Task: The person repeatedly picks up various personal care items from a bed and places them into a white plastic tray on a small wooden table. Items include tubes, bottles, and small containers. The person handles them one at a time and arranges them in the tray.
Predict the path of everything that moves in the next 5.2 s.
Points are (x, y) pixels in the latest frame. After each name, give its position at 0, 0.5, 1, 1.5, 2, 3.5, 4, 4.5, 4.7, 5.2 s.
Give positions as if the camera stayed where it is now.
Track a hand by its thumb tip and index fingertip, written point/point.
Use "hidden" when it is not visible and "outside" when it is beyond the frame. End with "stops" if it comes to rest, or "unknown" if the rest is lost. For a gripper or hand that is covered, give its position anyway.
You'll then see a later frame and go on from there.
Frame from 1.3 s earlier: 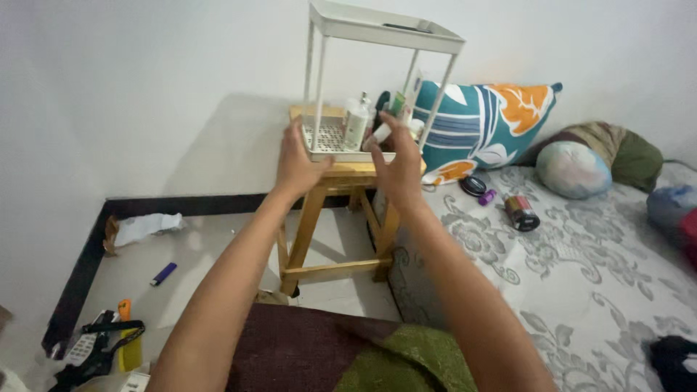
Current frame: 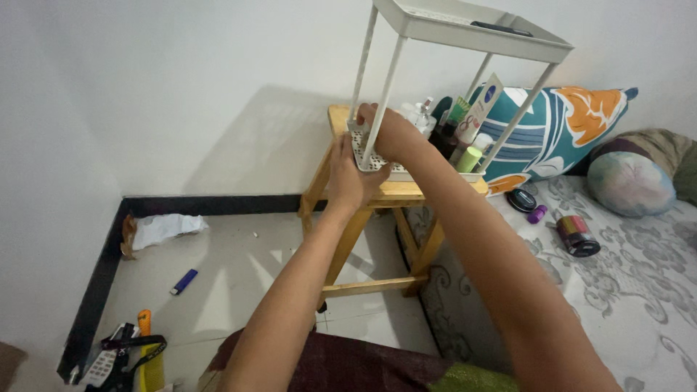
small purple bottle: (537, 213) (537, 213) (537, 213) (537, 213) (537, 213) (539, 243) (518, 251) (521, 259) (504, 258) (414, 156)
left hand: (390, 166)/(353, 131) (390, 168)/(343, 130) (389, 168)/(345, 132) (386, 163)/(341, 121) (505, 276)/(510, 243) (513, 259)/(508, 243) (516, 253)/(511, 240) (496, 295)/(496, 267) (448, 278)/(446, 264) (395, 170)/(348, 122)
right hand: (368, 137)/(364, 121) (355, 123)/(360, 105) (352, 125)/(362, 100) (410, 169)/(399, 144) (518, 288)/(540, 273) (525, 247)/(535, 249) (506, 263)/(524, 254) (505, 262)/(519, 256) (486, 256)/(495, 255) (398, 169)/(419, 147)

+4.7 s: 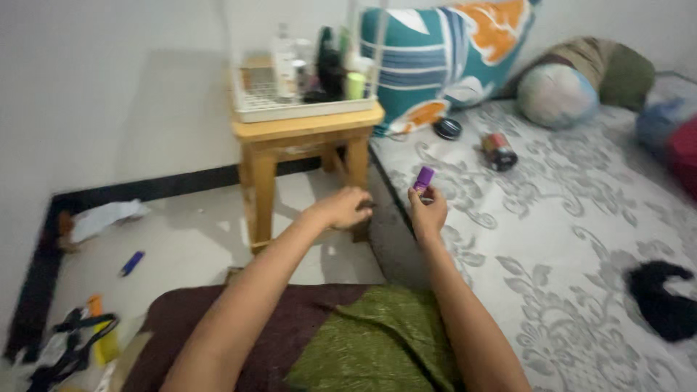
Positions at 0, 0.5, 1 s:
small purple bottle: (423, 182) (289, 88) (260, 77)
left hand: (372, 211)/(372, 199) (282, 109)/(218, 66) (263, 105)/(231, 68)
right hand: (409, 184)/(420, 183) (281, 106)/(296, 79) (259, 96)/(274, 84)

